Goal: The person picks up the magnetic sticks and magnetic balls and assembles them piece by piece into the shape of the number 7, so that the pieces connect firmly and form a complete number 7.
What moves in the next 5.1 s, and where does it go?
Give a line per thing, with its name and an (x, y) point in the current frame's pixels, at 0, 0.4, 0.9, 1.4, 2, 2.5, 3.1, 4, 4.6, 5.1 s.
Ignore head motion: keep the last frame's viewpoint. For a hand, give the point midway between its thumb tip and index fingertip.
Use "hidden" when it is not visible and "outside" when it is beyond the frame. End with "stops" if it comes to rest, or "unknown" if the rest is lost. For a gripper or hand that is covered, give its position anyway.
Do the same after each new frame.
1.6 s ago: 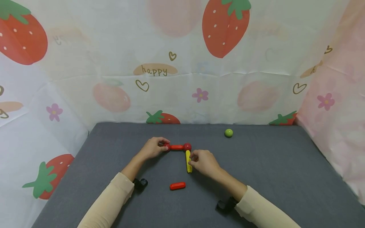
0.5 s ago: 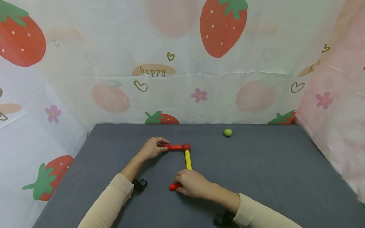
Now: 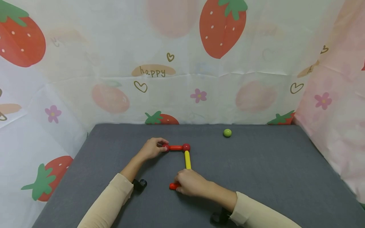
short red magnetic stick: (176, 186) (185, 180) (194, 178) stops
right hand: (175, 183) (182, 178) (191, 175) (189, 175) (186, 173) (188, 174) stops

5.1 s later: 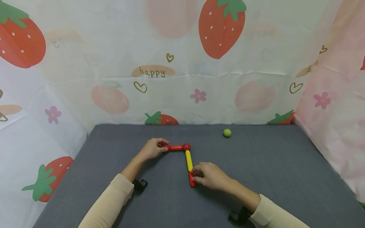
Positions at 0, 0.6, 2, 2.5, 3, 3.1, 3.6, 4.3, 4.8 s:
short red magnetic stick: (192, 179) (192, 182) (194, 185) (204, 187) stops
red and yellow magnetic stick-and-ball assembly: (186, 148) (189, 149) (191, 152) (193, 153) (195, 153) (196, 154) (205, 160) (218, 163) (223, 165)
left hand: (167, 144) (169, 144) (173, 147) (174, 139) (183, 127) (185, 125) (202, 123) (225, 129) (221, 136)
right hand: (189, 173) (188, 176) (187, 149) (189, 150) (191, 152) (192, 152) (201, 158) (213, 160) (217, 161)

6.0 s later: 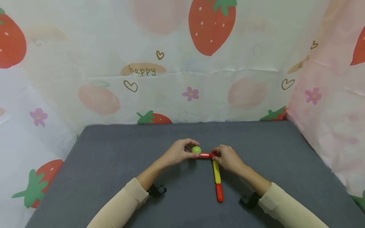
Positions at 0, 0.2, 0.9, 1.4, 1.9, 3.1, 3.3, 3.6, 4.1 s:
short red magnetic stick: (220, 193) (216, 187) (216, 187) (216, 187) hidden (213, 185) (213, 185) (213, 184) hidden
green magnetic ball: (196, 151) (198, 159) (216, 198) (216, 201) (216, 202) (212, 202) (212, 202) (211, 201) hidden
left hand: (196, 148) (198, 157) (215, 194) (215, 198) (215, 198) (210, 197) stops
right hand: (208, 153) (207, 151) (206, 149) (206, 149) (206, 149) (206, 164) (207, 173) (207, 178) unknown

